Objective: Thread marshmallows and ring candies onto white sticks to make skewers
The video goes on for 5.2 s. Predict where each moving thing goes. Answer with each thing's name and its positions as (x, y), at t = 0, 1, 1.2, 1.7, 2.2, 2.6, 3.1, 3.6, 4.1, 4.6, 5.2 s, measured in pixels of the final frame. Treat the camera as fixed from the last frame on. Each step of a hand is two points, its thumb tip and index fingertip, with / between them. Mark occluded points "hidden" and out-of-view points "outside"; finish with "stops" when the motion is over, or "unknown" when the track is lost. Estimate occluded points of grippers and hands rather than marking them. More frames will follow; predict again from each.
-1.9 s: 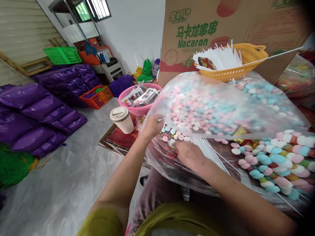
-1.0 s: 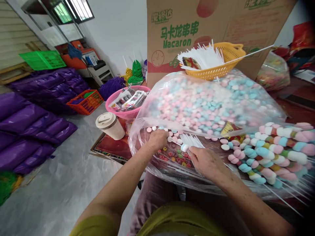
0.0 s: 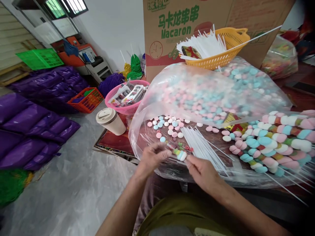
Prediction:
white stick skewer with marshmallows: (181, 155) (181, 136) (183, 138) (191, 155) (188, 157) (184, 159) (181, 154) (179, 158) (213, 145) (218, 141) (219, 141)
pink marshmallow: hidden hidden hidden (171, 144) (173, 147) (176, 150) (174, 148) hidden hidden hidden hidden
left hand: (170, 150)/(168, 147) (175, 147)/(176, 141) (180, 153)/(181, 142) (174, 146)/(170, 139) (173, 150)/(173, 144) (174, 155)/(177, 148) (175, 157)/(173, 143) (175, 147)/(176, 149) (161, 134)/(159, 130) (159, 131)/(159, 129) (168, 155)/(167, 150)
right hand: (188, 162)/(191, 171) (180, 145)/(182, 150) (181, 149)/(185, 152) (197, 161)/(201, 171) (201, 167)/(198, 170) (197, 169)/(193, 170) (188, 163)/(187, 169) (186, 166)/(184, 173) (220, 153)/(219, 158) (217, 148)/(216, 149) (191, 156)/(190, 153)

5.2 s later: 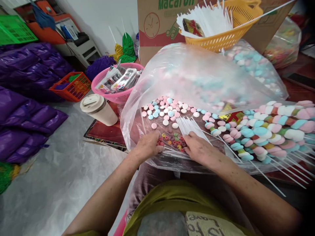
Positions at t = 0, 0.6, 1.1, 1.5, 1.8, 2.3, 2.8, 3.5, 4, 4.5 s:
handful of colorful ring candies: (172, 141) (174, 139) (171, 134) (154, 131) (147, 132) (152, 136) (145, 132) (147, 134) (159, 138) (133, 137)
left hand: (162, 146)/(161, 140) (169, 146)/(169, 133) (171, 127)/(175, 127) (156, 124)/(155, 125) (149, 125)/(148, 126) (155, 128)/(156, 127) (144, 125)/(147, 125) (146, 125)/(148, 126) (156, 128)/(159, 130) (133, 127)/(134, 127)
right hand: (186, 146)/(185, 143) (186, 146)/(184, 140) (173, 137)/(169, 133) (179, 132)/(181, 137) (192, 139)/(192, 142) (175, 131)/(172, 131) (163, 140)/(162, 141) (182, 145)/(181, 149) (168, 136)/(169, 139) (156, 146)/(155, 149)

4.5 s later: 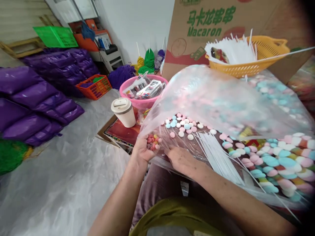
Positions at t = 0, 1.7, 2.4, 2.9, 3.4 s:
large clear bag of marshmallows: (224, 108) (224, 108) (227, 108) (201, 107) (201, 107)
right hand: (172, 155)/(169, 158) (154, 111)/(157, 112) (179, 105)/(175, 105) (174, 159)/(168, 153) (126, 152)/(124, 148)

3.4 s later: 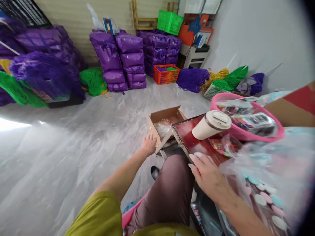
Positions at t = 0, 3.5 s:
left hand: (158, 147)/(158, 141) (164, 137)/(163, 137)
right hand: (194, 165)/(190, 157) (185, 155)/(184, 148)

